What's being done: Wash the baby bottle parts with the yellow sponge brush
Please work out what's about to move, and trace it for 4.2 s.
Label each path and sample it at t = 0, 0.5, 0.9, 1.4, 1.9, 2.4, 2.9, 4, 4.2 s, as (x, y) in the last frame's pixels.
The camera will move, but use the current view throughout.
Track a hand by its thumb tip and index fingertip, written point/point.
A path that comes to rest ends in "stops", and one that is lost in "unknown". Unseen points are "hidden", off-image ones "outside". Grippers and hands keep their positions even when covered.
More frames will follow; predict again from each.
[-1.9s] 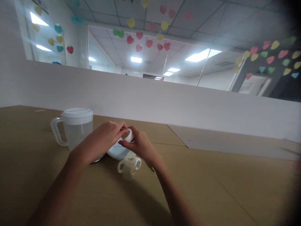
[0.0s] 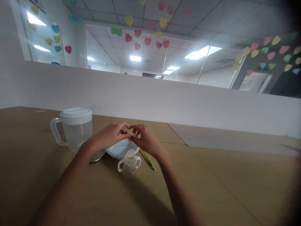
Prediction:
white bottle collar ring: (134, 134) (132, 152) (132, 155) (131, 157) stops
translucent bottle nipple with straw: (131, 140) (132, 147) (132, 150) hidden hidden hidden hidden (130, 152) (130, 151)
left hand: (132, 135)/(132, 131) (129, 161)/(135, 149) (125, 168)/(135, 156) (125, 166)/(133, 157) (125, 165)/(133, 156) (125, 164)/(131, 156) (123, 166)/(129, 158) (124, 165)/(128, 158) (124, 164)/(126, 158)
right hand: (131, 136)/(128, 130) (134, 148)/(129, 148) (136, 152)/(128, 152) (133, 151)/(130, 153) (125, 148)/(133, 147) (131, 147)/(130, 148) (125, 157)/(127, 150) (129, 162)/(129, 151) (130, 163)/(130, 151)

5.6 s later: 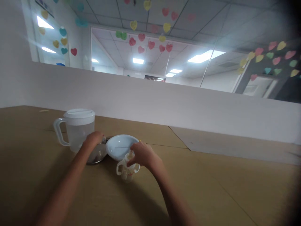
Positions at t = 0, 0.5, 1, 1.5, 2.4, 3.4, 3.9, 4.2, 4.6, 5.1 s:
clear plastic bottle cap: (103, 139) (131, 142) (131, 153) (132, 154) (131, 153) stops
left hand: (104, 140)/(106, 140) (127, 143)/(132, 136) (129, 156)/(136, 150) (128, 156)/(134, 150) (127, 156)/(132, 151) (129, 167)/(127, 156) stops
right hand: (128, 167)/(132, 155) (133, 151)/(138, 138) (133, 164)/(135, 156) (133, 164)/(136, 156) (134, 165)/(138, 160) (127, 160)/(129, 148) (126, 157)/(128, 148) (128, 155)/(128, 149) (124, 162)/(127, 148) (124, 159)/(127, 150)

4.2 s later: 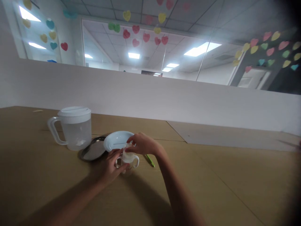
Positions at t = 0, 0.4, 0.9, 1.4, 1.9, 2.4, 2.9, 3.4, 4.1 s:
white bottle collar ring: (127, 155) (127, 155) (127, 155) (127, 155) (127, 155) (129, 154) (128, 155) (128, 153) (137, 127)
translucent bottle nipple with straw: (128, 149) (128, 149) (128, 149) (128, 149) (128, 149) (129, 150) (128, 150) (129, 149) (139, 124)
clear plastic bottle cap: (128, 148) (127, 148) (128, 147) (134, 133) (126, 144) (116, 145) stops
right hand: (126, 151)/(126, 144) (123, 157)/(126, 143) (123, 154)/(125, 146) (134, 137)/(135, 129) (129, 146)/(127, 143) (122, 142)/(129, 150) (133, 154)/(124, 151) (132, 145)/(126, 147) (140, 120)/(138, 119)

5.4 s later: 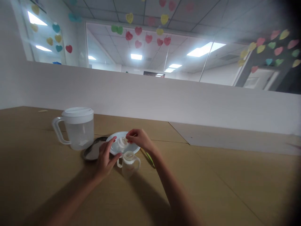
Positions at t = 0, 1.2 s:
white bottle collar ring: (122, 143) (113, 147)
translucent bottle nipple with straw: (125, 140) (119, 145)
right hand: (127, 137)/(126, 138) (121, 143)/(121, 144)

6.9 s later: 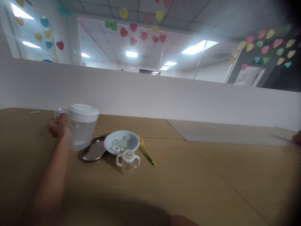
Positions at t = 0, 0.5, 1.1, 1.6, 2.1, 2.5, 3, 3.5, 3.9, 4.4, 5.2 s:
translucent bottle nipple with straw: hidden hidden hidden hidden (127, 130) (128, 120) (126, 125) (127, 122) (134, 131) (113, 127) hidden
clear plastic bottle cap: (122, 144) (122, 144) (122, 144) (122, 144) (122, 144) (122, 144) (122, 144) (122, 144) (122, 144) (122, 144) (121, 138)
yellow sponge brush with green handle: (145, 151) (145, 151) (144, 148) (146, 149) (146, 139) (141, 139) stops

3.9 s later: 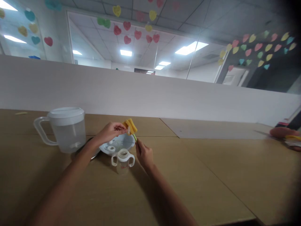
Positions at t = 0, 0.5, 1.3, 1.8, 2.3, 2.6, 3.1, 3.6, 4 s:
translucent bottle nipple with straw: (128, 131) (107, 126) hidden hidden hidden hidden hidden hidden hidden
clear plastic bottle cap: (117, 143) (117, 143) (116, 137) (118, 121) (130, 127) (126, 129) (96, 124) (97, 140) hidden
left hand: (127, 131)/(126, 131) (107, 127)/(105, 128) (116, 138)/(116, 133) (116, 121)/(116, 116) (130, 131)/(127, 124) (129, 129)/(122, 128) (98, 128)/(98, 119) (97, 144)/(100, 139) (119, 141)/(120, 138)

